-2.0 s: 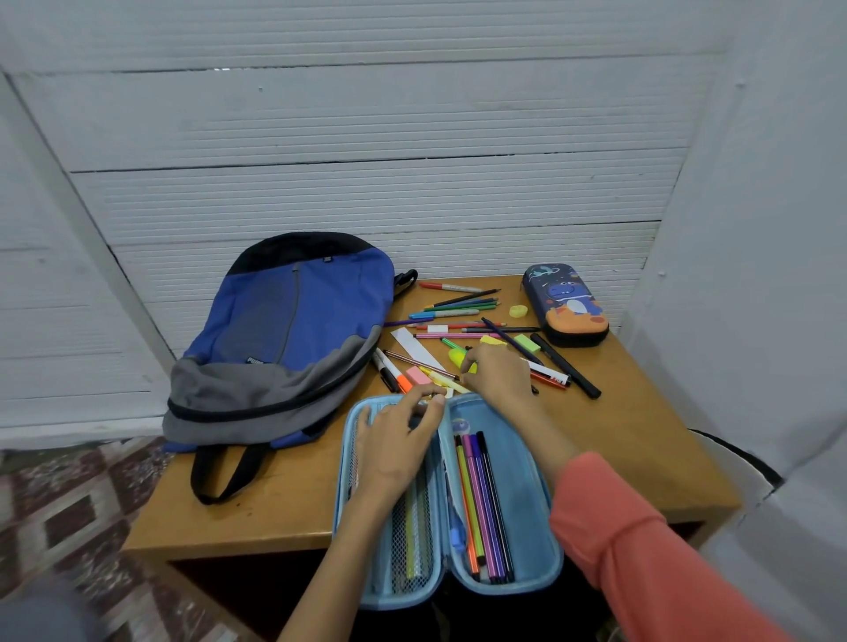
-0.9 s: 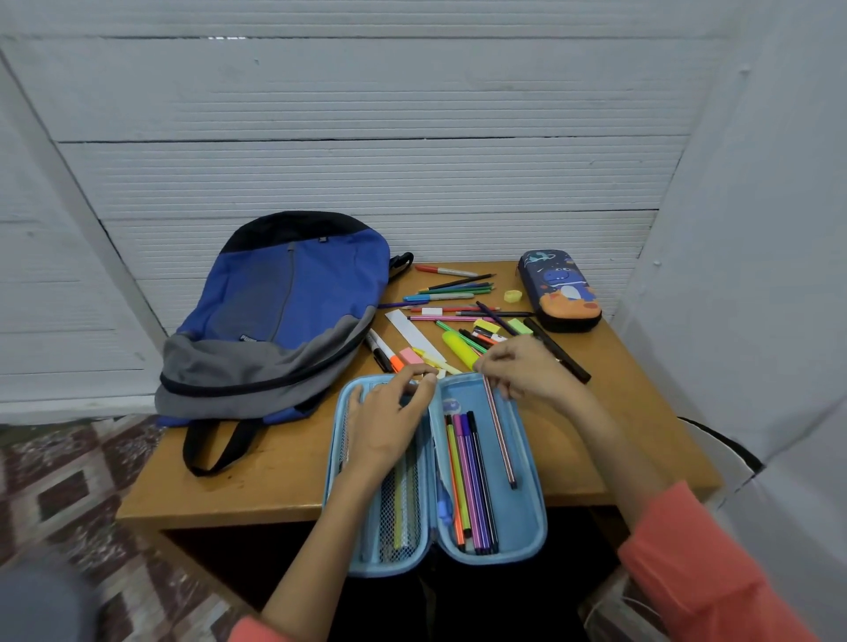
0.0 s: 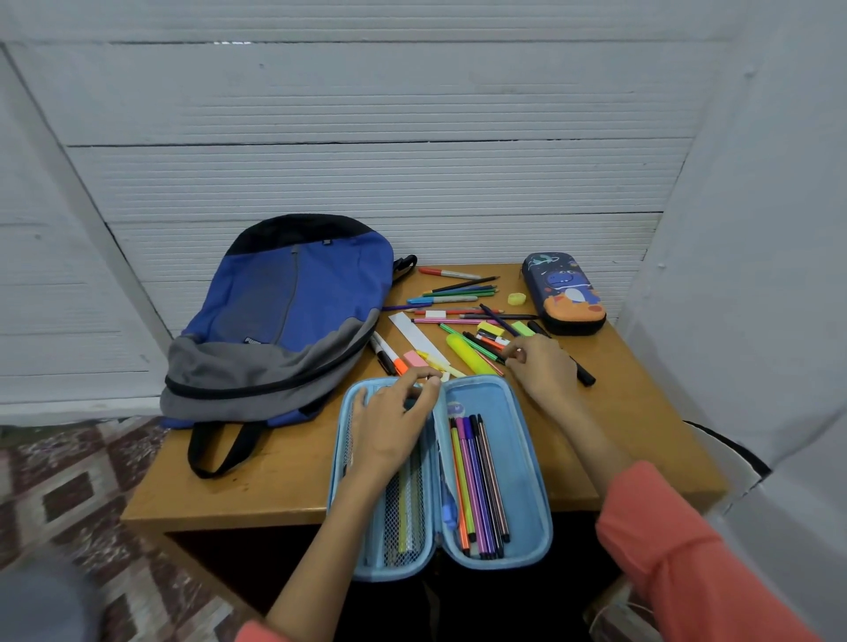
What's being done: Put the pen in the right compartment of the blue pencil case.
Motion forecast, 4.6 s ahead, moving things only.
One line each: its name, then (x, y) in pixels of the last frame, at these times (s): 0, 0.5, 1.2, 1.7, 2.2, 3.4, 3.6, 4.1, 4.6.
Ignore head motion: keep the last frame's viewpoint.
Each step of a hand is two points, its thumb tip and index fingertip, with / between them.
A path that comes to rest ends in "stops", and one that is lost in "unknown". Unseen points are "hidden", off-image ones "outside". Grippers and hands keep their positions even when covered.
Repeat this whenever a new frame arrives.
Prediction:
green pen: (470, 343) (475, 346) (507, 442) (504, 484) stops
thick yellow highlighter: (470, 356) (470, 356) (470, 356) (470, 356) (468, 351) (517, 462) (518, 465) (525, 493) (525, 500)
right hand: (510, 358)/(504, 351) (507, 361)/(512, 362) (487, 377)/(490, 374) (481, 414)/(481, 414) (473, 368)/(492, 371) (491, 415)/(491, 409) (496, 424)/(492, 415) (502, 444)/(495, 434) (505, 451)/(497, 440)

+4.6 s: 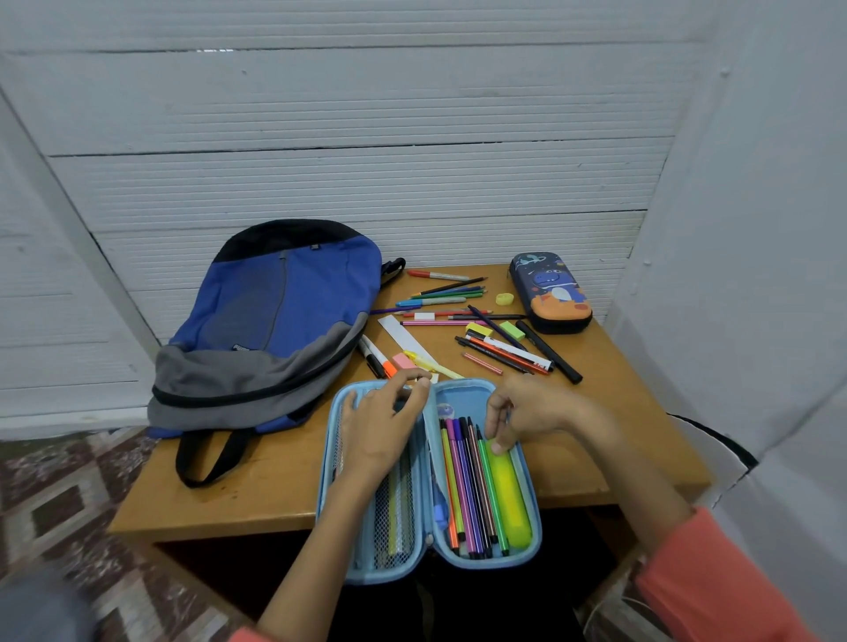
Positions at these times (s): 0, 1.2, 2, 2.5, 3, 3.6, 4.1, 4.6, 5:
small white eraser: (434, 379) (434, 379) (433, 375) (432, 373) (447, 400) stops
right hand: (492, 450)/(485, 440) (482, 431)/(484, 427) (422, 374)/(419, 374) (440, 370)/(431, 368) (451, 411)/(447, 401) (500, 328)/(491, 320) (514, 346)/(521, 337) (516, 347)/(521, 336) (511, 342)/(515, 329)

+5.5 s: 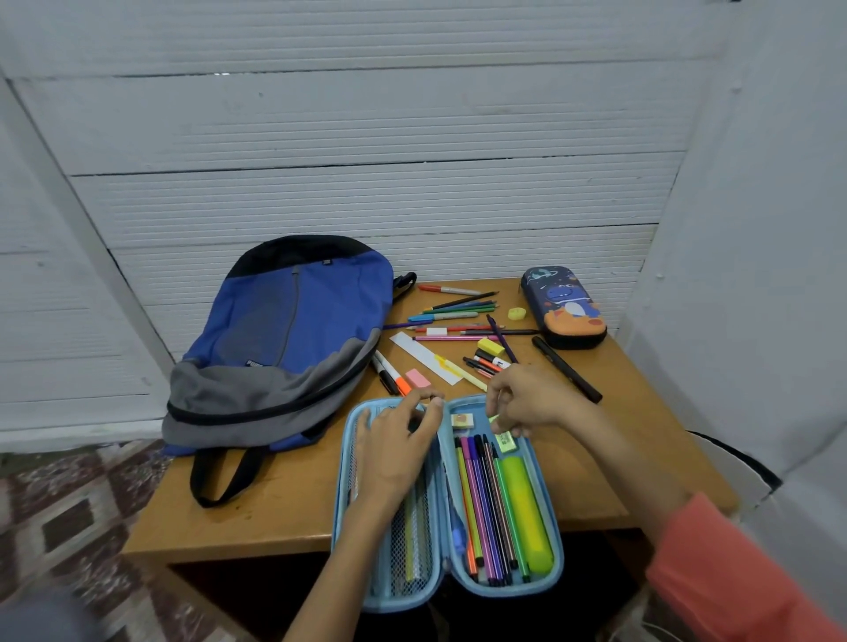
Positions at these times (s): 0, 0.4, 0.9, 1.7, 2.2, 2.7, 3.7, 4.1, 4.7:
pink eraser: (418, 379) (418, 379) (418, 380) (492, 414) (489, 420) hidden hidden hidden (482, 417)
left hand: (436, 392)/(444, 391) (436, 392)/(444, 391) (434, 393)/(440, 391) (431, 392)/(440, 395) (433, 392)/(442, 397) (509, 421)/(495, 429) (486, 431)/(482, 416) (473, 416)/(474, 403) (355, 437)/(350, 432)
right hand: (495, 428)/(492, 418) (502, 420)/(496, 418) (419, 385)/(412, 377) (491, 399)/(480, 403) (484, 417)/(477, 412) (501, 394)/(490, 396) (489, 418)/(486, 418) (489, 415)/(488, 418) (487, 416)/(490, 425)

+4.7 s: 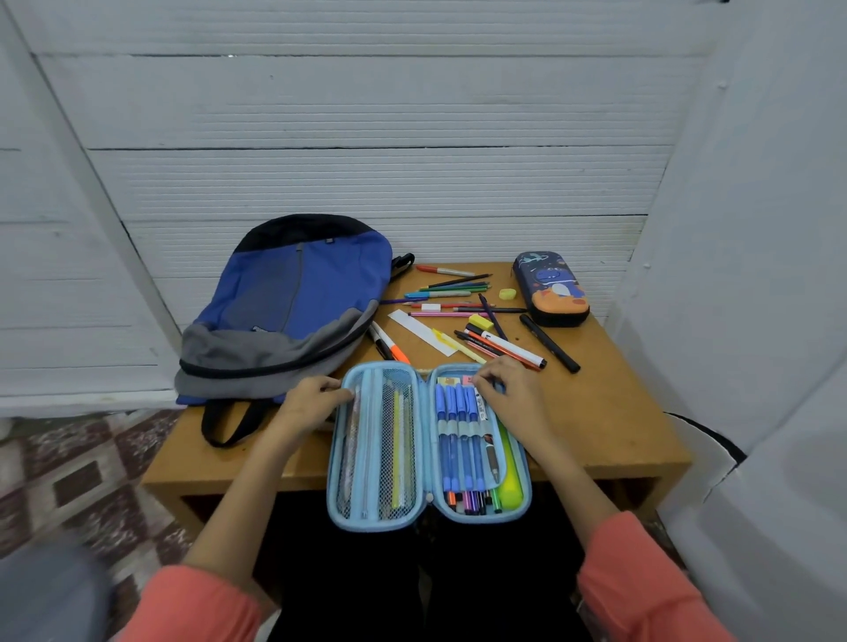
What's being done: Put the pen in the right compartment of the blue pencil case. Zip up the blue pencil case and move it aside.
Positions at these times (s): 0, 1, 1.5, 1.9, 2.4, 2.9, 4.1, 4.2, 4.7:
blue space-print pencil case: (427, 446) (475, 447) (470, 437) (445, 419) (441, 407) (444, 397) (437, 401) stops
left hand: (351, 393)/(347, 390) (513, 358)/(490, 338) (456, 380)/(465, 367) (407, 385)/(411, 386) (395, 382)/(381, 389) (393, 368)/(378, 370) (354, 376)/(359, 374) (348, 381)/(353, 379) (348, 453)/(352, 444)
right hand: (473, 378)/(475, 388) (498, 376)/(493, 386) (460, 352)/(465, 361) (479, 352)/(501, 367) (490, 358)/(517, 375) (470, 372)/(470, 334) (409, 410)/(405, 373) (408, 410)/(405, 373) (406, 417)/(405, 375)

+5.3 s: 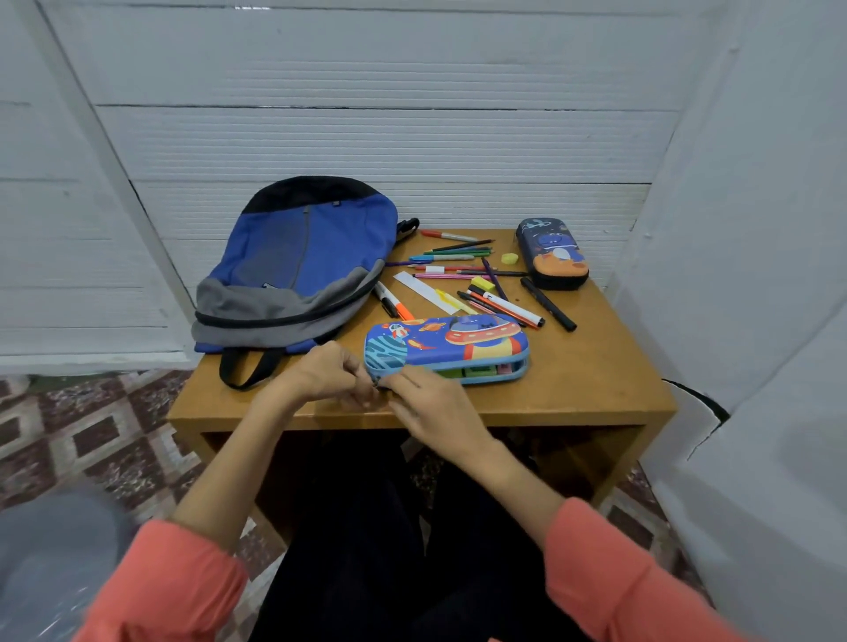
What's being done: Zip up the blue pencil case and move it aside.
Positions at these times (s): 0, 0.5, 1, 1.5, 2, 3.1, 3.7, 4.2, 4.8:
blue space-print pencil case: (446, 348) (447, 347) (448, 349) (448, 350) (449, 350) (449, 349) (446, 348) (390, 364) (289, 379)
left hand: (365, 397)/(370, 396) (357, 346)/(361, 340) (430, 343)/(411, 316) (430, 345)/(411, 313) (429, 348)/(412, 314) (429, 346)/(412, 314) (395, 334)/(369, 336) (325, 353)/(309, 351) (218, 355)/(215, 358)
right hand: (392, 405)/(384, 384) (382, 389)/(386, 386) (387, 387)/(391, 387) (473, 381)/(476, 379) (534, 363)/(538, 357) (496, 306)/(497, 306) (502, 318)/(509, 330) (446, 337)/(455, 350) (352, 353)/(364, 361)

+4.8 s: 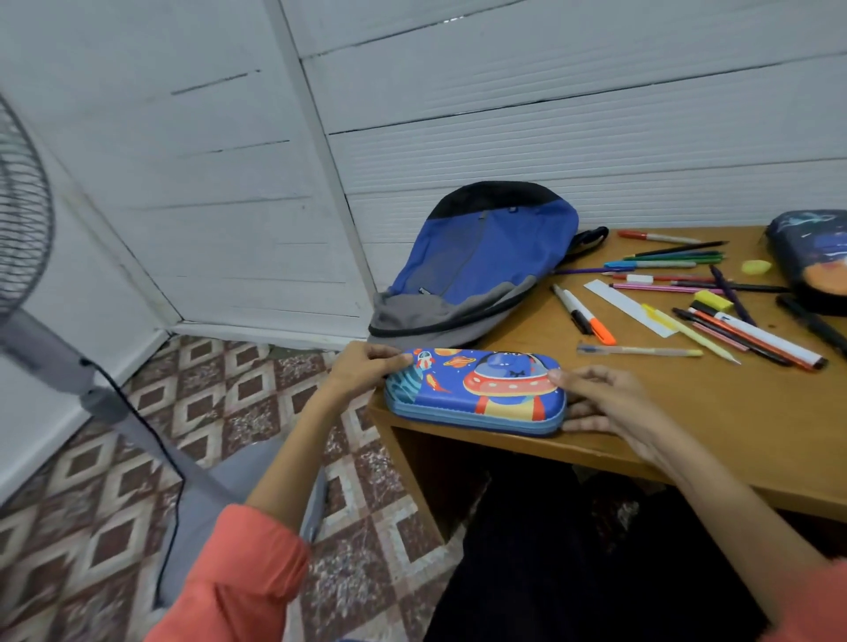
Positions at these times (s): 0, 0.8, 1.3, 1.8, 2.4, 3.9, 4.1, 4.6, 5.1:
blue space-print pencil case: (474, 390) (483, 389) (469, 389) (473, 387) (469, 389) (438, 376) (438, 376) (438, 376) hidden
blue and grey backpack: (474, 265) (482, 266) (502, 263) (489, 263) stops
left hand: (411, 357)/(406, 358) (466, 327)/(455, 324) (540, 319)/(531, 318) (410, 329)/(408, 314) (428, 308)/(426, 298) (488, 273)/(498, 254) (569, 248)/(574, 231) (721, 192)/(705, 182) (827, 228)/(801, 232)
right hand: (546, 375)/(555, 383) (531, 384)/(548, 359) (532, 389)/(547, 363) (534, 387)/(550, 363) (528, 391)/(545, 365) (697, 342)/(703, 318) (747, 311)/(772, 283) (830, 264)/outside outside

